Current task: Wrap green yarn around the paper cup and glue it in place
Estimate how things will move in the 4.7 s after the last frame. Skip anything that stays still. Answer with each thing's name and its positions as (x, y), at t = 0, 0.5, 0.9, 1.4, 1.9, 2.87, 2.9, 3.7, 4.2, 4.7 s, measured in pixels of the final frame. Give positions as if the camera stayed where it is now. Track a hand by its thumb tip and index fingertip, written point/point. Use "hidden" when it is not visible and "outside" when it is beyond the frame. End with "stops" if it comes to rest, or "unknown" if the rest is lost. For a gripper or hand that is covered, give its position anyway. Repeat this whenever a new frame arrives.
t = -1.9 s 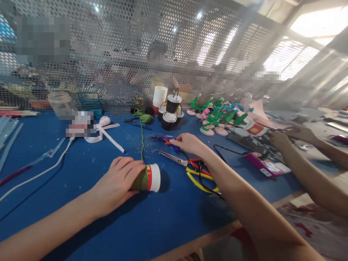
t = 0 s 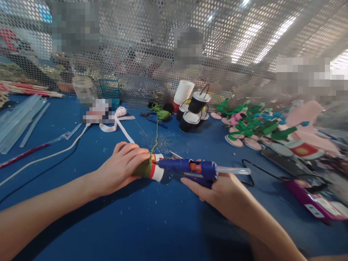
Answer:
paper cup wrapped in green yarn: (149, 167) (149, 167) (151, 169) (151, 169) (153, 169) (153, 171) (153, 171) (154, 172) (152, 170) (150, 166)
blue hot glue gun: (191, 170) (192, 171) (193, 172) (194, 173) (196, 167) (195, 162) (195, 162) (196, 162) (194, 166) (192, 173)

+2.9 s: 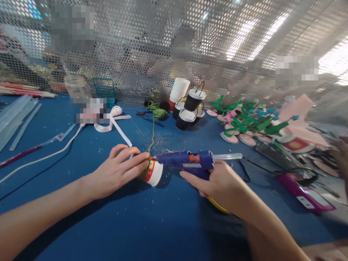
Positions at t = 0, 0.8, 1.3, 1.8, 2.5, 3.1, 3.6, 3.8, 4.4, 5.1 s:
paper cup wrapped in green yarn: (150, 171) (150, 172) (148, 170) (146, 166) (147, 167) (151, 170) (150, 170) (151, 172) (151, 173) (154, 179)
blue hot glue gun: (190, 160) (192, 161) (190, 164) (188, 172) (189, 169) (188, 158) (188, 140) (187, 132) (186, 142) (186, 142)
green yarn: (153, 135) (153, 135) (153, 135) (153, 135) (153, 135) (153, 135) (153, 135) (153, 135) (153, 135) (161, 138)
left hand: (138, 169)/(148, 164) (136, 167)/(148, 164) (137, 168)/(149, 161) (138, 170)/(146, 160) (138, 168)/(147, 160) (138, 170)/(149, 165) (137, 168)/(148, 164) (137, 169)/(149, 166) (136, 172)/(149, 168) (143, 181)/(152, 169)
right hand: (182, 173)/(189, 182) (181, 171)/(192, 179) (182, 175)/(188, 182) (183, 180)/(185, 184) (183, 181)/(183, 178) (177, 169)/(189, 180) (180, 153)/(186, 154) (184, 138)/(186, 143) (157, 139)/(157, 155) (162, 145)/(163, 150)

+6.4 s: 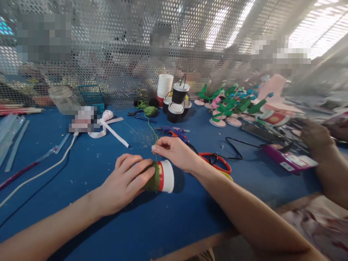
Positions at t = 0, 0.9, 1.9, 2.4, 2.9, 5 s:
paper cup wrapped in green yarn: (159, 177) (154, 175) (154, 178) (155, 179) (154, 177) (147, 168)
blue hot glue gun: (177, 133) (177, 133) (177, 133) (177, 133) (177, 133) (186, 159)
green yarn: (156, 136) (154, 135) (147, 138) (145, 137) stops
left hand: (147, 182)/(154, 171) (151, 189)/(152, 167) (148, 185)/(157, 166) (150, 184)/(156, 170) (147, 184)/(155, 170) (144, 177)/(146, 161)
right hand: (152, 147)/(155, 153) (152, 152)/(158, 157) (149, 156)/(153, 160) (143, 155)/(146, 157) (180, 125)/(182, 131) (183, 166)/(181, 165)

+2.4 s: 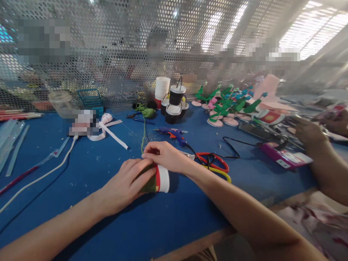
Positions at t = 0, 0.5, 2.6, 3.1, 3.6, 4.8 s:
paper cup wrapped in green yarn: (154, 179) (153, 178) (146, 169) (147, 170) (148, 170) (153, 173)
blue hot glue gun: (174, 134) (174, 134) (184, 159) (184, 155) hidden (182, 151)
left hand: (150, 184)/(156, 170) (147, 185)/(154, 170) (143, 178)/(146, 162) (143, 177)/(148, 162) (143, 176)/(148, 162) (141, 177)/(152, 169)
right hand: (142, 156)/(145, 158) (178, 126)/(180, 131) (181, 166)/(180, 165) (183, 163)/(180, 167) unknown

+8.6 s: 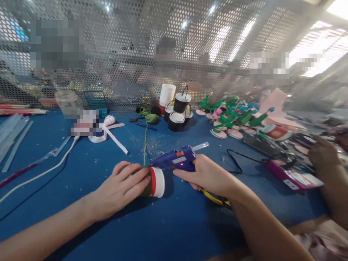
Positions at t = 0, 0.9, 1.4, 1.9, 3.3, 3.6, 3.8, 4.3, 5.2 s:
blue hot glue gun: (177, 159) (179, 149) stops
green yarn: (145, 143) (145, 143) (157, 140) (153, 145) (151, 145) stops
left hand: (138, 186)/(151, 179) (139, 188)/(151, 181) (144, 188)/(151, 175) (146, 192)/(154, 181) (150, 205)/(149, 180) (148, 197)/(150, 181) (146, 196)/(150, 182) (143, 189)/(151, 179) (152, 201)/(149, 166)
right hand: (174, 170)/(192, 182) (154, 143)/(158, 155) (154, 147)/(157, 153) (151, 150)/(156, 158) (150, 159)/(156, 167) (150, 161)/(155, 168) (150, 162)/(155, 168) (149, 161)/(155, 167) (150, 158)/(156, 165)

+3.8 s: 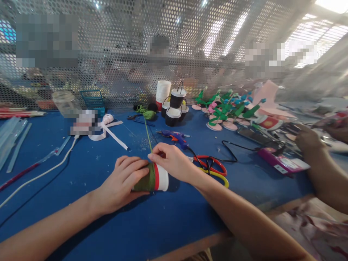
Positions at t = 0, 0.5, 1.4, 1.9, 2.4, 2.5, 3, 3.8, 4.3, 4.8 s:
paper cup wrapped in green yarn: (151, 178) (151, 176) (150, 174) (152, 171) (152, 171) (150, 171) (148, 178) (151, 181) (148, 177) (143, 167)
blue hot glue gun: (176, 137) (176, 137) (176, 137) (176, 137) (176, 137) (176, 137) (176, 137) (176, 137) (174, 134) (176, 129)
left hand: (147, 186)/(150, 173) (144, 180)/(151, 170) (152, 191)/(148, 159) (144, 177)/(146, 166) (140, 170)/(139, 173) (133, 160)/(131, 163) (147, 190)/(149, 163) (146, 192)/(154, 168) (142, 185)/(151, 166) (138, 173)/(146, 157)
right hand: (149, 155)/(155, 161) (149, 155)/(154, 160) (149, 152)/(155, 159) (151, 151)/(157, 157) (149, 152)/(157, 157) (149, 152)/(157, 157) (148, 156)/(154, 161) (165, 132)/(166, 137) (173, 135)/(173, 134) (172, 144)/(171, 141)

